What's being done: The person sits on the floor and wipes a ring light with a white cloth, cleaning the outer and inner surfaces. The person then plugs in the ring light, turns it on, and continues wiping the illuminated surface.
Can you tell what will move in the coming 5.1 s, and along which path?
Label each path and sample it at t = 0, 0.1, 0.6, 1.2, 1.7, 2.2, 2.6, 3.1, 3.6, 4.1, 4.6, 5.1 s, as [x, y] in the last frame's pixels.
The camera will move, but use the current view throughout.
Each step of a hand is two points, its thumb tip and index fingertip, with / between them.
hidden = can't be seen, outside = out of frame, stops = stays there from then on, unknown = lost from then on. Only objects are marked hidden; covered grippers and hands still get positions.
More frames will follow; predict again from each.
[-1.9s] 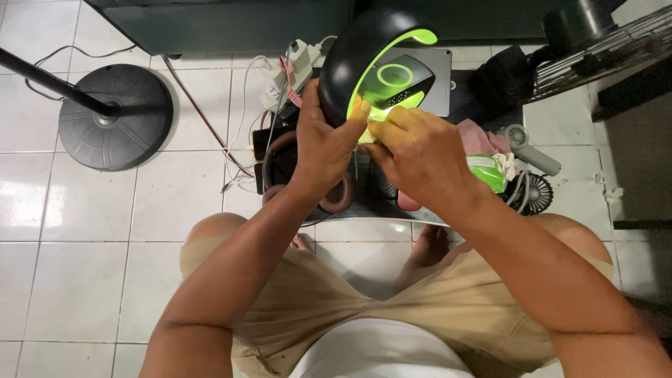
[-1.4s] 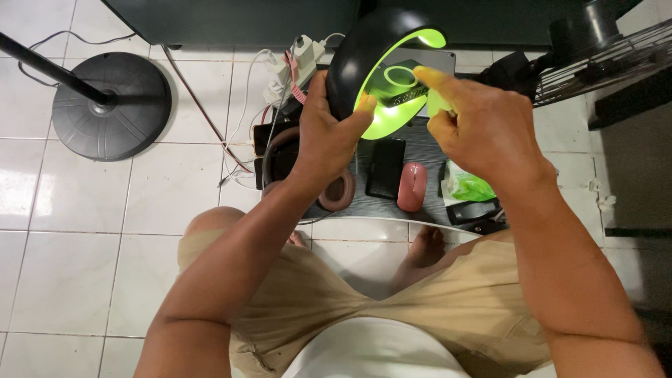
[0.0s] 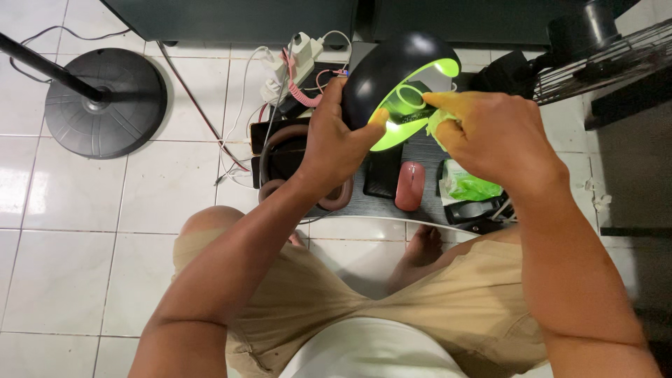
black ring light with green glow and clock: [399, 90] [394, 87] [378, 74] [397, 84] [387, 123] [376, 103] [389, 85] [386, 82] [400, 91] [394, 100] [385, 88] [387, 92]
white cloth: [439, 124] [447, 105] [409, 86] [386, 114] [372, 89] [378, 61] [410, 26] [424, 55] [441, 24] [422, 36] [428, 28] [433, 41]
left hand: [384, 117]/[368, 83] [378, 107]/[365, 79] [346, 77]/[354, 73] [350, 73]/[369, 82] [404, 141]/[375, 109] [395, 137]/[362, 100] [388, 137]/[360, 93] [376, 125]/[360, 84] [385, 141]/[375, 86] [378, 144]/[369, 94] [367, 137]/[359, 90] [355, 130]/[359, 76]
right hand: [449, 120]/[432, 93] [449, 110]/[442, 82] [417, 100]/[423, 90] [383, 120]/[383, 101] [388, 104]/[384, 91] [396, 78]/[393, 69] [423, 31]/[419, 31] [449, 36]/[431, 44] [455, 43]/[448, 35] [435, 58]/[429, 48] [453, 45]/[441, 37] [447, 46]/[443, 33]

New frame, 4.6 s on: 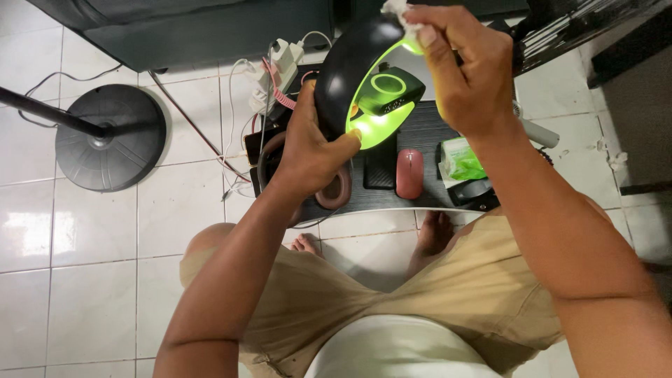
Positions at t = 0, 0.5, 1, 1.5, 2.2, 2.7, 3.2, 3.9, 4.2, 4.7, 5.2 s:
black ring light with green glow and clock: [370, 82] [373, 85] [375, 82] [350, 62] [347, 61] [347, 65] [332, 64] [334, 68] [338, 65] [345, 65] [372, 96]
white cloth: [400, 15] [408, 27] [412, 28] [408, 33] [362, 89] [353, 89] [344, 88] [367, 81] [360, 92] [374, 61] [376, 61]
left hand: [359, 133]/[344, 88] [346, 128]/[342, 73] [340, 110]/[345, 74] [312, 88]/[330, 76] [326, 98]/[316, 62] [339, 95]/[328, 67] [308, 72]/[316, 64] [311, 81]/[322, 72] [321, 87]/[317, 72] [344, 102]/[330, 69] [385, 141]/[358, 105]
right hand: [427, 28]/[415, 21] [422, 29]/[416, 17] [424, 32]/[419, 21] [424, 50]/[415, 37] [367, 112]/[363, 94] [361, 132]/[355, 99] [359, 117]/[351, 111] [369, 107]/[377, 107] [366, 120]/[372, 116] [378, 92]/[380, 82] [393, 66]/[377, 60]

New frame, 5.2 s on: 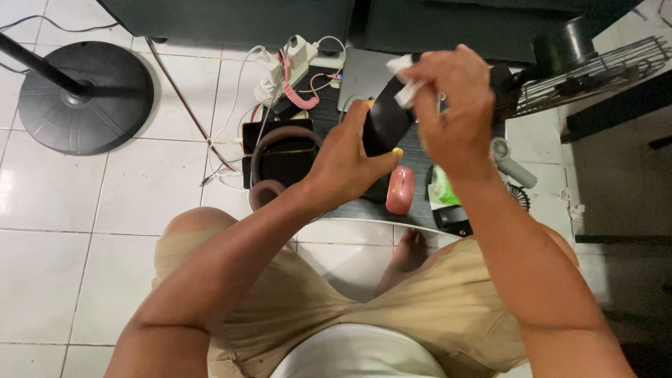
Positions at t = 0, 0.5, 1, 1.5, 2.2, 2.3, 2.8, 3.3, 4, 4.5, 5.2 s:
black ring light with green glow and clock: [391, 111] [394, 106] [397, 99] [391, 95] [396, 110] [393, 114] [370, 112] [358, 101] [358, 99] [362, 100] [347, 87]
white cloth: [405, 80] [405, 44] [431, 78] [431, 76] [443, 119] [438, 122] [463, 60] [399, 69] [411, 68] [406, 70] [396, 72]
left hand: [397, 156]/[375, 117] [393, 154]/[376, 111] [380, 137]/[369, 90] [368, 127]/[362, 87] [371, 138]/[362, 100] [373, 135]/[362, 102] [340, 108]/[338, 89] [323, 98]/[325, 93] [331, 98]/[331, 92] [332, 98]/[334, 90] [321, 86]/[323, 78]
right hand: [420, 87]/[407, 79] [431, 70]/[412, 55] [456, 55]/[427, 63] [456, 54]/[438, 51] [450, 64]/[430, 73] [441, 68]/[422, 78] [486, 44]/[468, 36] [423, 78]/[406, 63] [415, 97]/[421, 70] [418, 87]/[420, 68] [377, 107]/[372, 80]

